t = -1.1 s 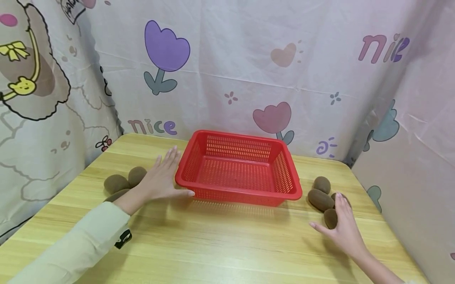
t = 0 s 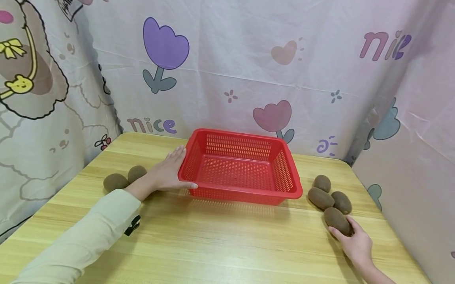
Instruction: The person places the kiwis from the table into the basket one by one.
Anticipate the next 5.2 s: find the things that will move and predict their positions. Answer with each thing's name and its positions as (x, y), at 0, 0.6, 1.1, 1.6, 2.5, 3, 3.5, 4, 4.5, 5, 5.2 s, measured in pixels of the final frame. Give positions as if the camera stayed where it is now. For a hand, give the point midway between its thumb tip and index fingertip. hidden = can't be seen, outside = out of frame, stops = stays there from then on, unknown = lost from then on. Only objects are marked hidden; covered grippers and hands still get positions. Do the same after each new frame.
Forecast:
brown kiwi: (337, 221) (340, 214) (337, 196) (324, 176) (281, 163) (256, 169) (249, 182) (250, 184) (253, 178) stops
right hand: (338, 225) (340, 217) (337, 199) (324, 177) (279, 165) (253, 172) (247, 185) (250, 182) (266, 164) (294, 168) (302, 175)

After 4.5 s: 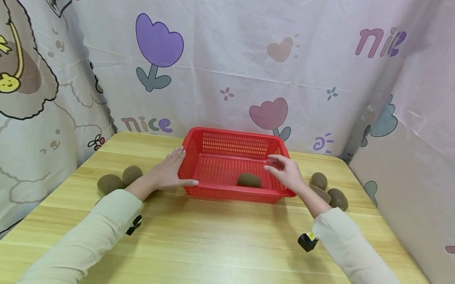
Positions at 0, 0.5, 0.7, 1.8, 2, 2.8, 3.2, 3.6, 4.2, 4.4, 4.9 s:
brown kiwi: (321, 194) hidden hidden (317, 195) (316, 195) (312, 196) (312, 189) (314, 177) (305, 166) (298, 164) (284, 160)
right hand: (263, 163) (291, 167) (299, 173) (315, 191) (313, 193) (310, 195) (311, 189) (312, 178) (302, 165) (296, 163) (283, 160)

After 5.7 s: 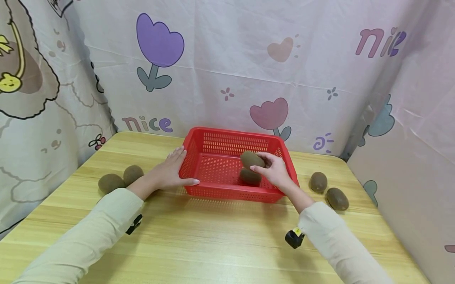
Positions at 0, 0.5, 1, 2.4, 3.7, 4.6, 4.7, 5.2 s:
brown kiwi: (253, 161) (234, 165) (228, 180) (233, 184) stops
right hand: (249, 161) (229, 166) (223, 180) (284, 154) (313, 171) (312, 177) stops

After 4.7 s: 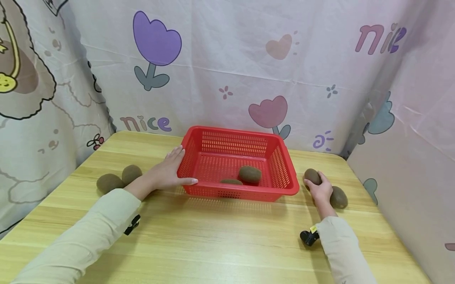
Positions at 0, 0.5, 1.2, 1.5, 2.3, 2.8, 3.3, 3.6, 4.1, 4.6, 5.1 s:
brown kiwi: (313, 177) (312, 178) (311, 172) (310, 169) (304, 158) (293, 157) (280, 157) (269, 163) (259, 179) (256, 183) (258, 186)
right hand: (311, 177) (312, 177) (311, 172) (310, 167) (304, 157) (291, 155) (276, 156) (265, 163) (254, 181) (255, 184) (258, 171)

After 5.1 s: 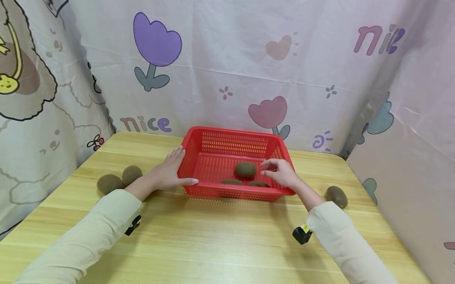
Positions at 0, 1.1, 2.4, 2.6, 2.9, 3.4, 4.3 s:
brown kiwi: (336, 196) (336, 196) (337, 196) (337, 196) (335, 196) (333, 194) (323, 177)
right hand: (258, 171) (316, 168) (338, 197) (338, 196) (336, 196) (333, 193) (323, 174)

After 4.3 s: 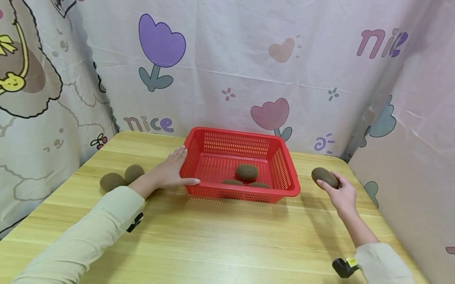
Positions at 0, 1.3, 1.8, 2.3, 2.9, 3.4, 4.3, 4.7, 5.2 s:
brown kiwi: (325, 178) (294, 157) (276, 154) (255, 156) (230, 164) (222, 173) stops
right hand: (324, 176) (291, 155) (272, 153) (250, 154) (224, 163) (220, 169) (249, 160) (270, 166) (282, 174)

